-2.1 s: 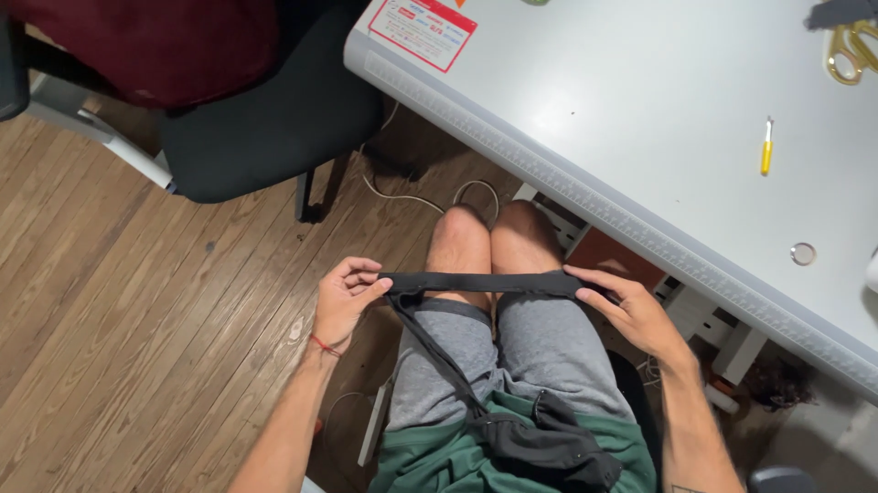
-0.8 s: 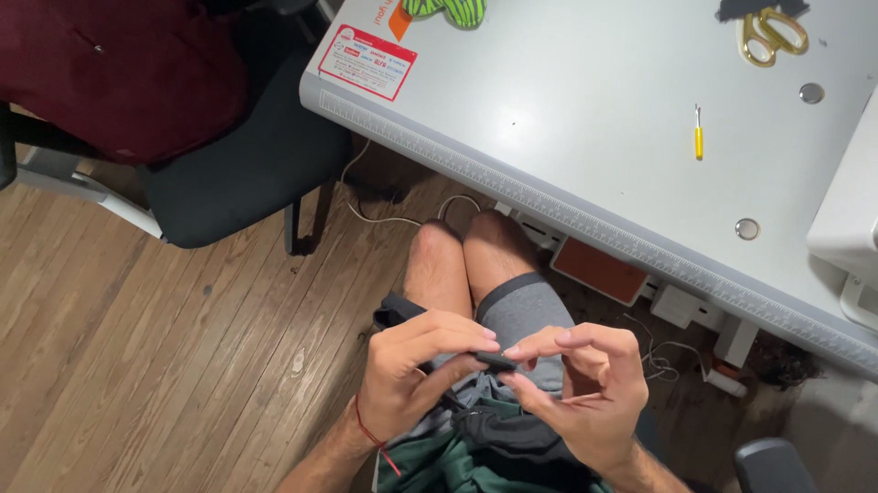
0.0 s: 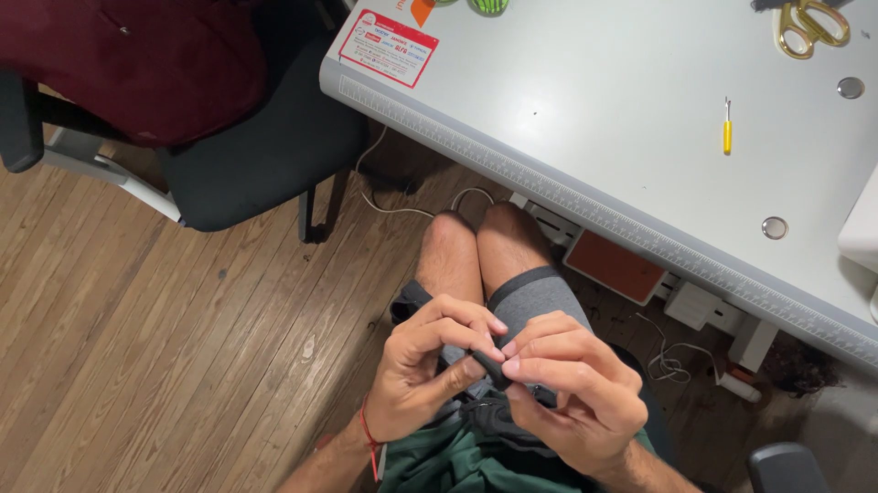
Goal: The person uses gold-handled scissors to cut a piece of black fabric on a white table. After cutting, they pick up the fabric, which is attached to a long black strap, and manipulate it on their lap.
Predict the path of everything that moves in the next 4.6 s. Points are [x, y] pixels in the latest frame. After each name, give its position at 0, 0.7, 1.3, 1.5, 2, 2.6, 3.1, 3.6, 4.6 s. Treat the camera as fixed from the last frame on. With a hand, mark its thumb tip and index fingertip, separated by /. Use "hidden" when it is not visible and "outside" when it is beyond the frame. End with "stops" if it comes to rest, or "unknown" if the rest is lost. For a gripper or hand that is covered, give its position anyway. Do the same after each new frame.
black fabric garment with long strap: [499, 415] [514, 413] [512, 418] [510, 423] [512, 427] [512, 431] [506, 441] [564, 395] [349, 353]
left hand: [483, 360]/[496, 356] [493, 354]/[476, 320] [482, 346]/[471, 301] [472, 331]/[464, 299] [467, 338]/[440, 300] [413, 331]/[379, 309] [291, 322]/[238, 324] [236, 350]/[188, 356] [117, 335]/[74, 359]
right hand: [506, 379]/[511, 369] [536, 337]/[530, 334] [508, 306]/[508, 306] [498, 311]/[496, 308] [485, 329]/[472, 328] [556, 314]/[559, 305] [541, 449]/[556, 427] [618, 388]/[643, 391] [398, 351]/[391, 341]

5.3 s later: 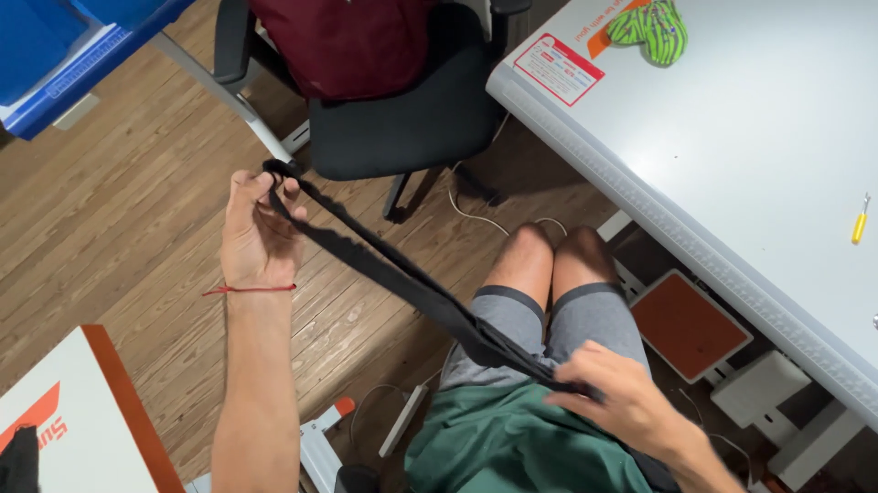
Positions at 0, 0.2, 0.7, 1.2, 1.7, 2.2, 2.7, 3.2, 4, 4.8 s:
black fabric garment with long strap: [487, 342] [499, 328] [498, 307] [585, 344] [571, 310] [570, 315] [572, 331] [572, 334] [579, 320] [578, 312]
left hand: [268, 175]/[254, 199] [268, 165]/[256, 189] [264, 148]/[245, 179] [408, 223]/[387, 235] [419, 237]/[402, 245] [409, 233]/[393, 244] [401, 227]/[390, 237] [401, 227]/[387, 236] [435, 247]/[416, 256] [421, 230]/[403, 240]
right hand: [546, 404]/[559, 388] [598, 395]/[590, 379] [632, 384]/[637, 386] [710, 380]/[731, 404] [675, 328]/[673, 331] [691, 397]/[694, 403] [779, 448]/[787, 453] [792, 476]/[792, 468] [775, 363]/[757, 351] [730, 327]/[716, 320]

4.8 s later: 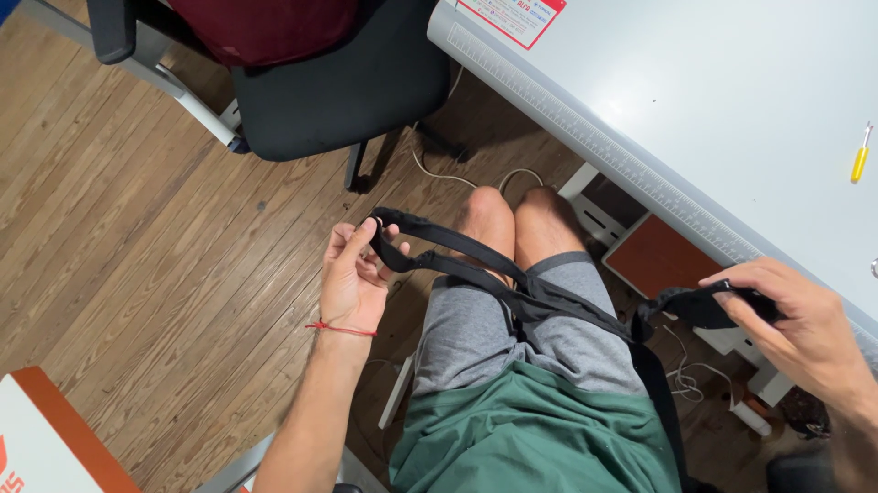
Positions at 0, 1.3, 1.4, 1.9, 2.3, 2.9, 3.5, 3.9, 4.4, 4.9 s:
black fabric garment with long strap: [556, 300] [542, 286] [538, 287] [559, 302] [569, 309] [575, 325] [569, 315] stops
left hand: [371, 226]/[351, 241] [445, 273]/[422, 278] [457, 286]/[433, 289] [528, 331]/[504, 323] [561, 358]/[543, 348] [582, 386]/[566, 370] [575, 363]/[536, 359] [573, 366]/[541, 362] [577, 373]/[543, 364] [580, 375]/[547, 365]
right hand: [721, 296]/[706, 289] [576, 309]/[565, 300] [565, 323]/[550, 314] [588, 380]/[561, 369] [580, 386]/[586, 373] [622, 348]/[612, 348] [584, 364]/[593, 355] [583, 373]/[590, 355] [584, 367]/[587, 360] [582, 371]/[592, 354]

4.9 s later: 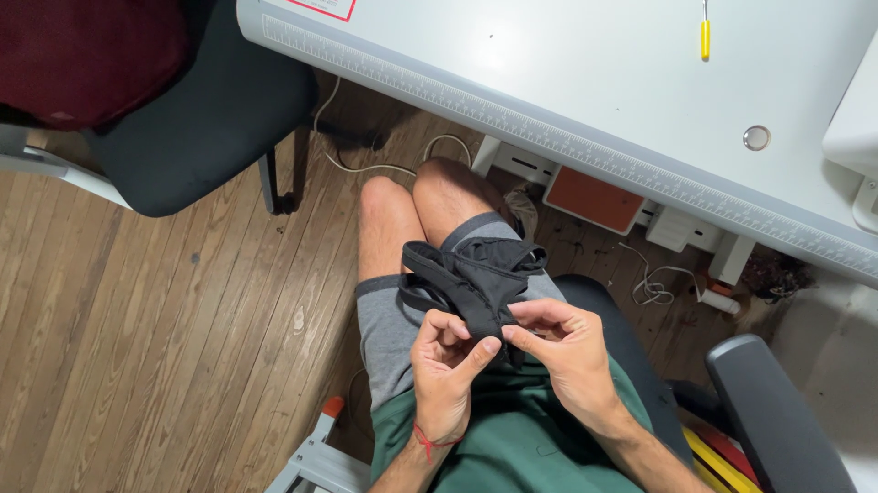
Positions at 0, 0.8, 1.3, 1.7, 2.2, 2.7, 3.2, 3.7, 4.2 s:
black fabric garment with long strap: [477, 281] [481, 279] [477, 279] [478, 279] [480, 278] [521, 345] [629, 365] outside outside
left hand: [494, 341]/[461, 341] [489, 332]/[463, 332] [490, 330]/[461, 335] [494, 332]/[457, 339] [493, 333]/[463, 331] [554, 402]/[597, 315] [663, 453]/[648, 421] outside outside
right hand: [503, 333]/[509, 313] [499, 331]/[510, 316] [506, 329]/[506, 318] [506, 330]/[506, 317] [505, 334]/[505, 322] [577, 381]/[561, 370] [675, 449]/[692, 423] outside outside

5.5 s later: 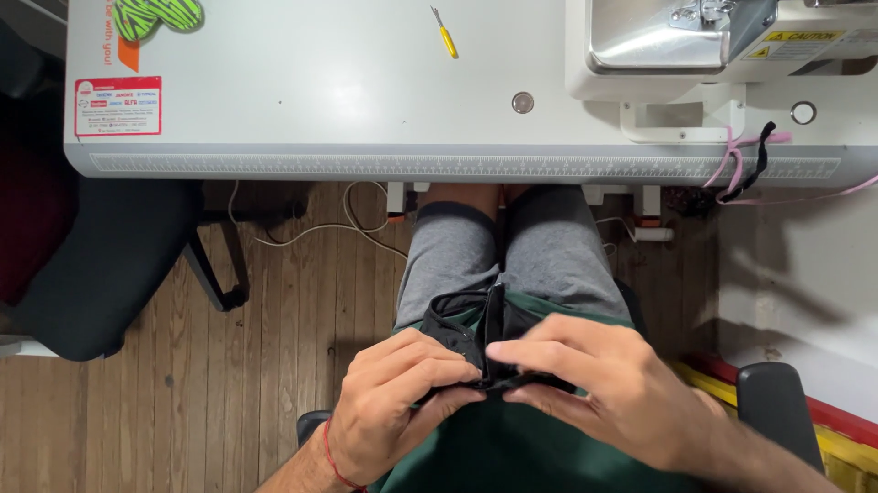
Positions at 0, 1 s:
black fabric garment with long strap: [480, 329] [451, 337]
right hand: [515, 394]/[494, 352] [497, 398]/[506, 375]

